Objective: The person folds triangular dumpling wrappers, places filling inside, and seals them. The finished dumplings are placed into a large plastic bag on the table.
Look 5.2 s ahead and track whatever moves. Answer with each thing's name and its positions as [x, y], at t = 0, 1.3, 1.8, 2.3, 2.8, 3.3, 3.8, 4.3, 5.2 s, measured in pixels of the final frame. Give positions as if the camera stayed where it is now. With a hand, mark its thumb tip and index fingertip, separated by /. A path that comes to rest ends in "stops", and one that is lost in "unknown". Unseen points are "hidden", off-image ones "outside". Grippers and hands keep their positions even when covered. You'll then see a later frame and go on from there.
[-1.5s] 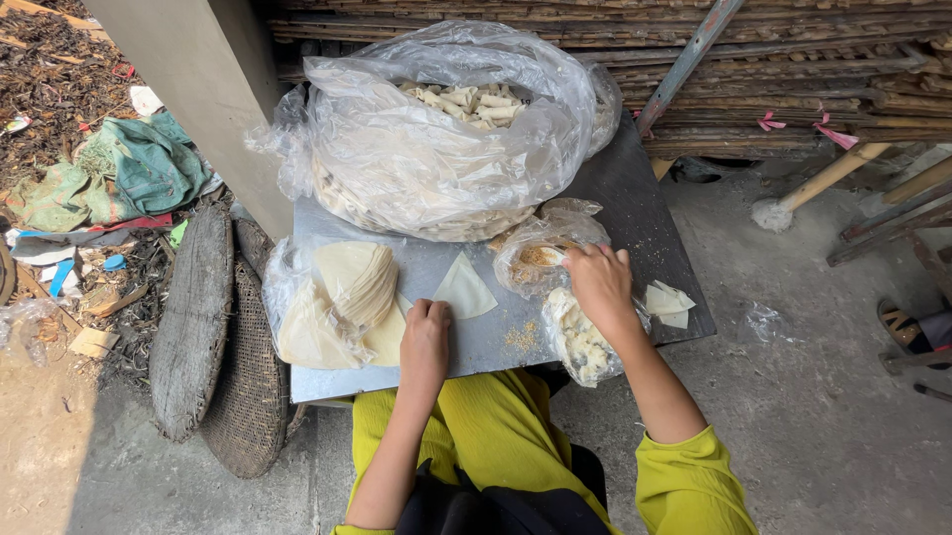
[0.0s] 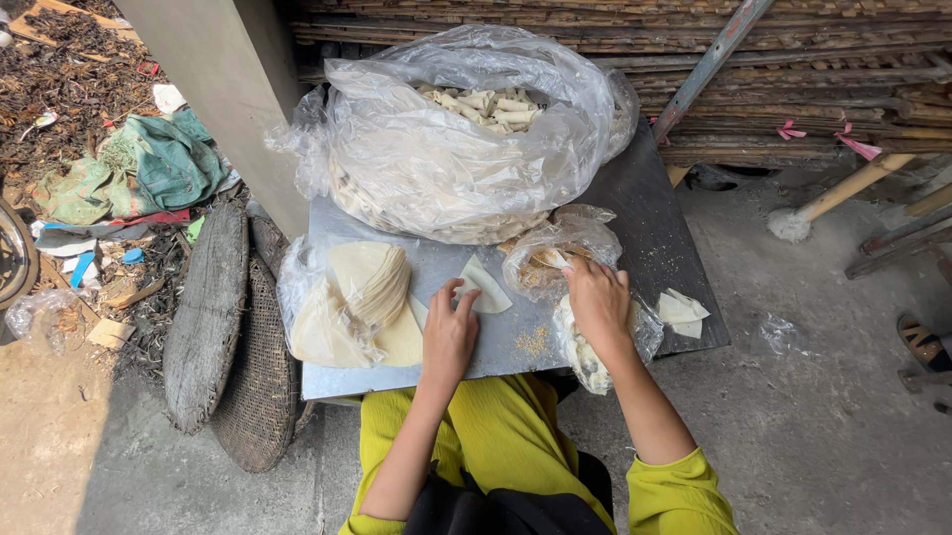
white plastic spoon: [558, 260] [508, 346] [499, 346] [560, 259] stops
triangular dumpling wrapper: [483, 290] [489, 340] [488, 337] [491, 338] [487, 338] [484, 329] [483, 326] stops
left hand: [468, 319]/[475, 293] [471, 370]/[480, 353] [472, 368]/[467, 364] [476, 371]/[482, 347] [478, 375]/[481, 360] [474, 350]/[478, 339] [478, 350]/[478, 341] [480, 347]/[478, 338] [476, 335]/[475, 328]
right hand: [567, 271]/[575, 266] [528, 355]/[529, 340] [532, 356]/[517, 343] [573, 289]/[583, 274] [499, 378]/[501, 351] [491, 346]/[493, 338] [489, 346]/[491, 337] [493, 341]/[491, 334] [489, 332]/[490, 320]

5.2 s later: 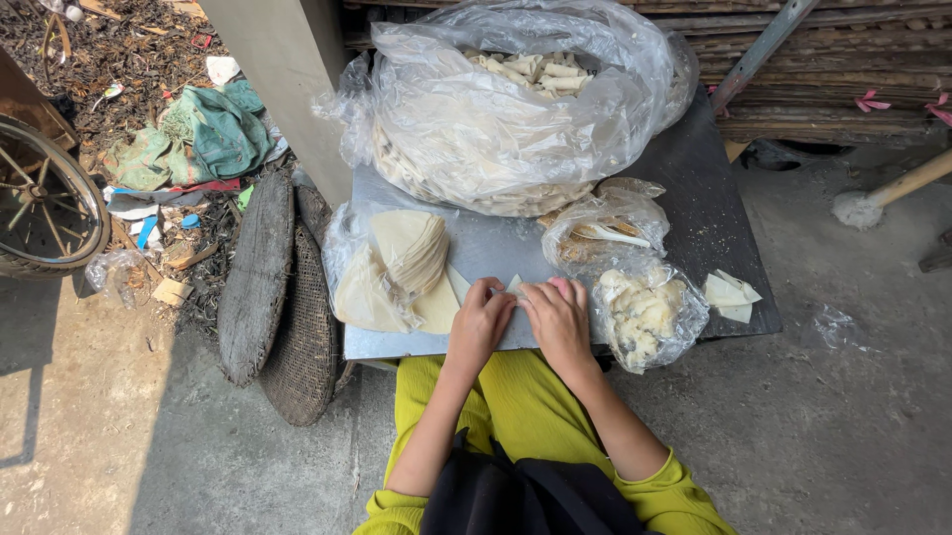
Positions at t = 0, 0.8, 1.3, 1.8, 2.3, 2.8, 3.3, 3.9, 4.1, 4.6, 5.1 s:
triangular dumpling wrapper: [515, 290] [508, 275] [512, 305] [664, 92] hidden hidden hidden hidden hidden hidden hidden
triangular dumpling wrapper: hidden hidden hidden hidden [447, 298] [473, 324] [459, 295] [509, 267] [512, 269] [511, 264] [511, 259]
triangular dumpling wrapper: hidden hidden hidden hidden hidden hidden hidden [462, 309] [462, 309] [460, 284] [512, 277]
left hand: [510, 306]/[509, 298] [503, 302]/[503, 283] [495, 301]/[498, 286] [454, 330]/[453, 312] [454, 323]/[450, 318] [470, 335]/[466, 327] [459, 321]/[440, 289] [454, 350]/[452, 330] [454, 340]/[448, 333] [450, 331]/[434, 291] [454, 341]/[451, 328]
right hand: [522, 303]/[524, 290] [526, 280]/[515, 248] [528, 316]/[523, 302] [685, 111]/[688, 91] [508, 320]/[499, 311] [485, 340]/[479, 317] [476, 293]/[478, 286] [531, 288]/[527, 279] [536, 299]/[525, 272] [460, 264]/[462, 257] [525, 301]/[525, 293]

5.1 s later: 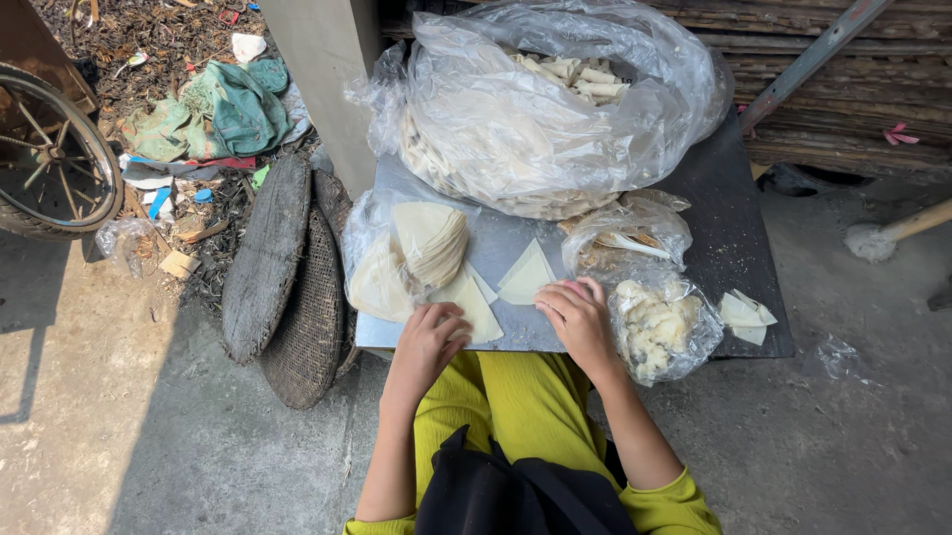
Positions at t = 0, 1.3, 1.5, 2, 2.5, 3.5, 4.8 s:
triangular dumpling wrapper: [476, 311] [463, 305] [463, 309] [485, 307] [487, 321] [527, 315] [548, 304]
triangular dumpling wrapper: hidden hidden hidden [459, 312] [460, 329] [466, 329] [542, 325]
left hand: [465, 342]/[464, 327] [446, 328]/[443, 321] [452, 321]/[448, 307] [479, 335]/[468, 312] [463, 327]/[462, 320] [451, 334]/[460, 316] [509, 356]/[513, 341]
right hand: [539, 307]/[540, 300] [472, 345]/[472, 322] [470, 322]/[475, 313] [495, 319]/[494, 311] [495, 321]/[489, 314] [524, 355]/[527, 334] [546, 360]/[543, 352]

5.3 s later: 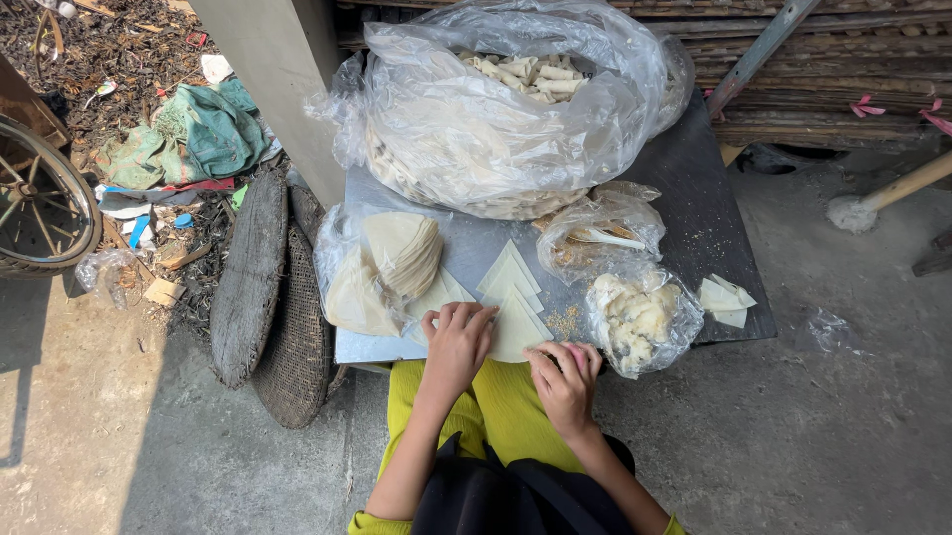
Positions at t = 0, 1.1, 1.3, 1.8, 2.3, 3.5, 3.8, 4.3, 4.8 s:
left hand: [489, 327]/[491, 308] [511, 292]/[518, 282] [506, 287]/[514, 275] [556, 336]/[558, 321] [594, 352]/[593, 323] [601, 396]/[607, 345] [594, 398]/[601, 351] [523, 337]/[497, 296] [530, 341]/[491, 295]
right hand: [533, 357]/[530, 350] [532, 356]/[529, 347] [533, 355]/[529, 345] [624, 358]/[618, 330] [628, 356]/[614, 332] [637, 370]/[622, 346] [634, 372]/[615, 349] [556, 329]/[526, 309] [550, 325]/[516, 298]

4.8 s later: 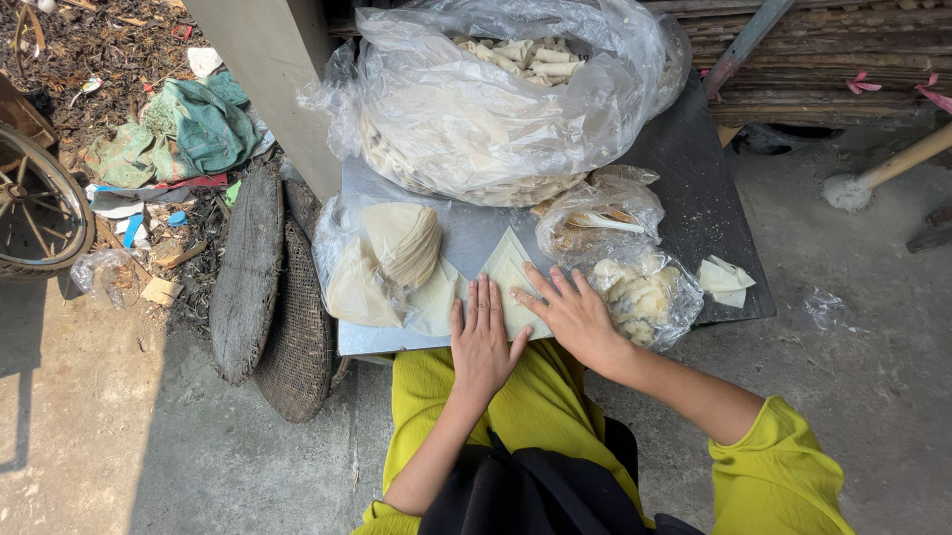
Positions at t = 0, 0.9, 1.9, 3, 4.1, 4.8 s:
small plastic bag of brown filling: [599, 217] [599, 217] [599, 217] [599, 217] [615, 195] [627, 206]
left hand: [530, 327]/[489, 282] [531, 325]/[488, 281] [532, 325]/[487, 281] [530, 325]/[490, 279] [569, 205]/[554, 194] [595, 215]/[592, 175]
right hand: [549, 311]/[514, 284] [551, 256]/[513, 233] [546, 234]/[506, 208] [599, 228]/[592, 208] [626, 224]/[628, 218] [637, 222]/[635, 221]

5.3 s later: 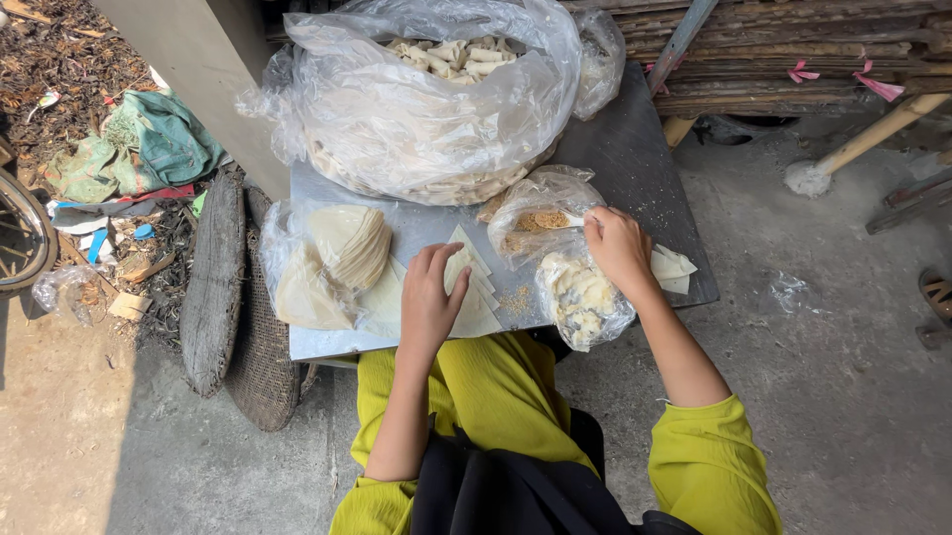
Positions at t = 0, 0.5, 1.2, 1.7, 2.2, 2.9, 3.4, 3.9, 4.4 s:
white plastic spoon: [565, 220] [556, 242] [488, 314] [486, 313] [487, 312] [547, 228] [555, 230] stops
left hand: [467, 272]/[458, 247] [447, 341]/[448, 326] [447, 341]/[444, 335] [447, 336]/[446, 332] [446, 341]/[449, 330] [451, 348]/[457, 329] [453, 348]/[459, 335] [454, 337]/[457, 329] [459, 323]/[459, 315]
right hand: [591, 220]/[590, 218] [582, 248]/[583, 243] [511, 315]/[509, 309] [508, 312]/[509, 303] [512, 312]/[512, 304] [568, 233]/[572, 225] [496, 332]/[500, 321] [475, 339]/[475, 311] [472, 308]/[473, 302]

